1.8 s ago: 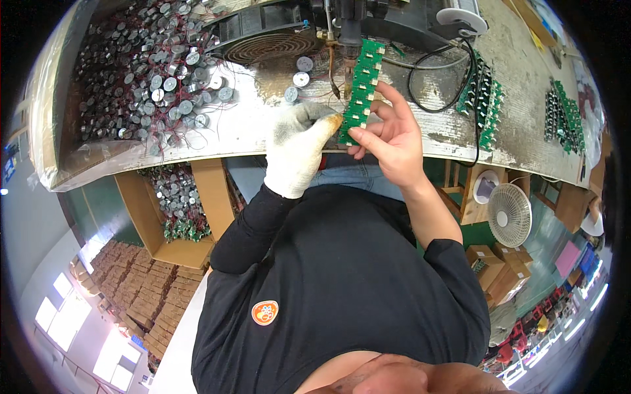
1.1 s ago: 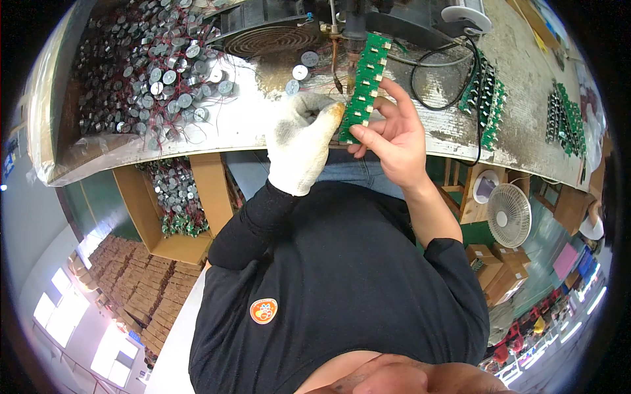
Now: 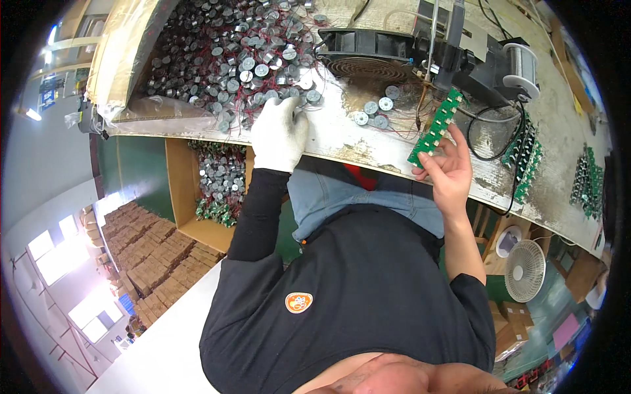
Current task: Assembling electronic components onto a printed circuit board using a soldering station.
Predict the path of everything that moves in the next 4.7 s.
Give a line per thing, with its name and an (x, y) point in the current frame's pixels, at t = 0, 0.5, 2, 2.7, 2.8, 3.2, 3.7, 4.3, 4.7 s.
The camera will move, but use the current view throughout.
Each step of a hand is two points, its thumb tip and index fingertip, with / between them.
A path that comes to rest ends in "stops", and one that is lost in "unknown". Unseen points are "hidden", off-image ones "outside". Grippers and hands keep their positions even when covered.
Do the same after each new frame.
green circuit board strip: (436, 128) (437, 127) (434, 126) (434, 128) (433, 126) (434, 121) (436, 120) (439, 119) (441, 116)
silver disc with wires: hidden (299, 93) (313, 120) hidden hidden hidden hidden hidden hidden
left hand: (300, 113)/(296, 100) (308, 114)/(303, 110) (350, 144)/(354, 130) (392, 156)/(393, 150) (395, 155)/(396, 150) (400, 158)/(399, 154) (404, 161)/(403, 157) (402, 141)/(402, 141) (401, 137)/(402, 137)

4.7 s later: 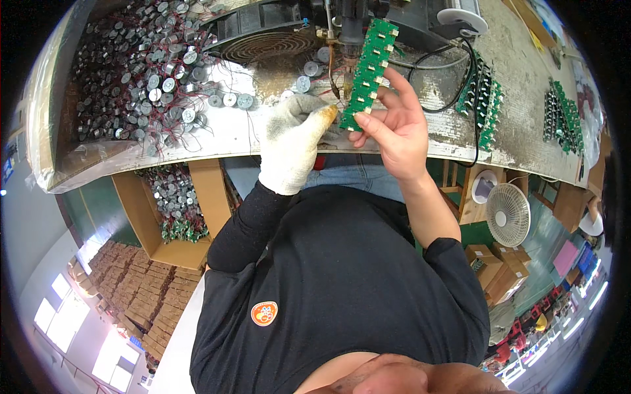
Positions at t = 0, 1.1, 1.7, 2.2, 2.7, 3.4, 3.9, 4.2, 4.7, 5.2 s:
left hand: (326, 110)/(329, 109) (331, 117)/(330, 117) (332, 115)/(331, 114) (286, 132)/(273, 117) (261, 107)/(243, 100) (268, 118)/(267, 105) (325, 133)/(328, 128) (331, 123)/(335, 121) (329, 115)/(332, 114) (330, 115)/(332, 112)
right hand: (362, 118)/(381, 69) (359, 122)/(376, 74) (363, 122)/(380, 75) (365, 120)/(385, 77) (362, 118)/(380, 75) (361, 118)/(379, 75) (362, 118)/(377, 72) (364, 114)/(377, 73) (365, 107)/(378, 68) (366, 105)/(380, 66)

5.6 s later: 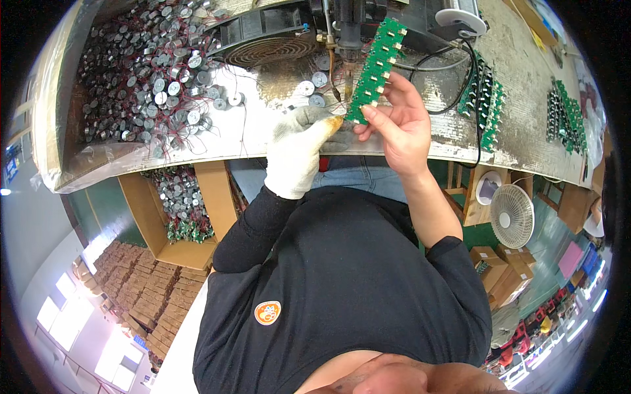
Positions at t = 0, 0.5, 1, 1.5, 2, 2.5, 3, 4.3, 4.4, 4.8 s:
green circuit board strip: (376, 71) (375, 69) (374, 67) (375, 71) (374, 74) (380, 138) (366, 179) (412, 65) (414, 65) (427, 67)
left hand: (332, 121)/(338, 119) (328, 118)/(333, 120) (325, 116)/(327, 115) (329, 118)/(334, 121) (332, 119)/(335, 120) (345, 163)/(337, 150) (386, 191)/(391, 178) (416, 74)/(422, 68) (416, 73)/(421, 66) (424, 82)/(431, 73)

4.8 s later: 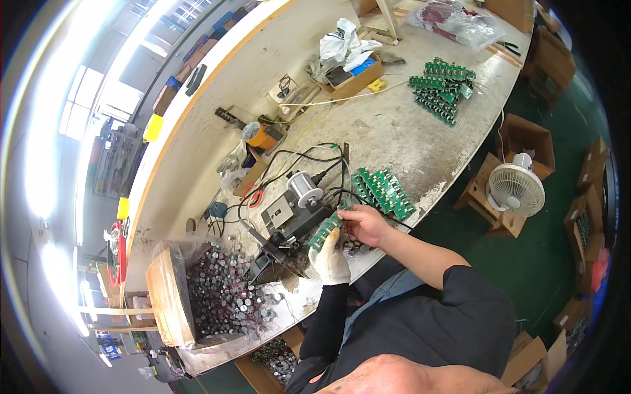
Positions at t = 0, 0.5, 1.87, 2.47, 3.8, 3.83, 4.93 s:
green circuit board strip: (330, 225) (340, 220) (348, 207) (300, 336) hidden hidden hidden
green circuit board strip: hidden hidden hidden hidden (375, 238) (377, 236) (359, 246)
left hand: (334, 233)/(333, 226) (338, 233)/(332, 222) (361, 222)/(341, 213) (309, 332)/(313, 331) (258, 340)/(254, 338) (256, 341)/(253, 339) (317, 299)/(318, 295)
right hand: (341, 210)/(337, 213) (343, 215)/(342, 202) (354, 220)/(351, 200) (355, 212)/(354, 209) (374, 221)/(376, 221) (376, 216)/(379, 215) (370, 251)/(368, 250)

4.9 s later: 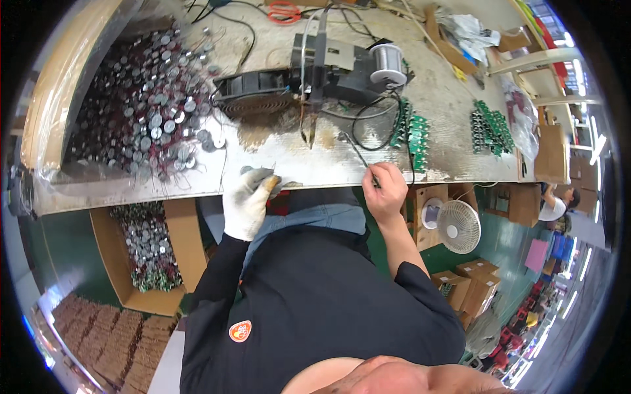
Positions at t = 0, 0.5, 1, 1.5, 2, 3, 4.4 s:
green circuit board strip: (361, 158) (344, 168) (314, 185) (314, 182) (314, 181) (314, 183) (314, 172)
silver disc with wires: (246, 171) (247, 173) hidden hidden hidden hidden (265, 160)
left hand: (272, 180)/(273, 176) (278, 177)/(280, 175) (295, 169)/(295, 171) (297, 163)/(297, 165) (299, 164)/(302, 163) (297, 162)/(297, 160) (237, 168)/(232, 160)
right hand: (370, 172)/(372, 170) (340, 160)/(343, 142) (318, 176)/(320, 157) (317, 174)/(321, 153) (317, 174)/(322, 151) (316, 178)/(321, 155) (314, 174)/(321, 141)

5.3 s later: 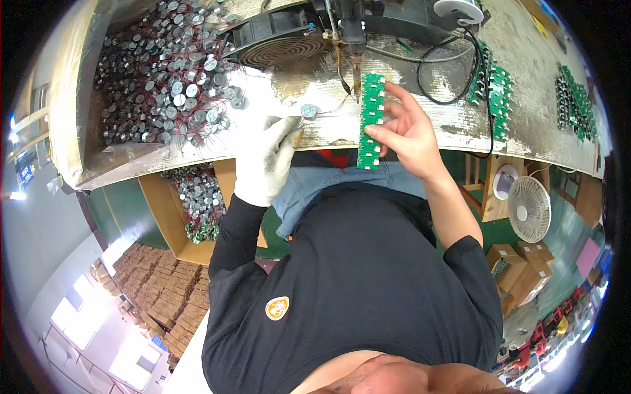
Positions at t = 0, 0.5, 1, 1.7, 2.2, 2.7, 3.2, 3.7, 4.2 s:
silver disc with wires: (238, 102) (238, 102) (238, 102) (238, 102) (238, 102) (238, 102) (238, 102) (235, 106) (244, 126)
left hand: (299, 134)/(298, 123) (340, 131)/(339, 125) (350, 115)/(351, 121) (349, 113)/(350, 120) (344, 113)/(346, 115) (347, 112)/(348, 111) (341, 117)/(342, 111) (249, 106)/(229, 99) (264, 117)/(248, 115)
right hand: (371, 130)/(381, 85) (366, 136)/(375, 90) (370, 134)/(378, 94) (369, 135)/(377, 94) (368, 138)/(376, 97) (369, 139)/(377, 99) (367, 138)/(376, 99) (371, 123)/(385, 86) (369, 127)/(381, 87)

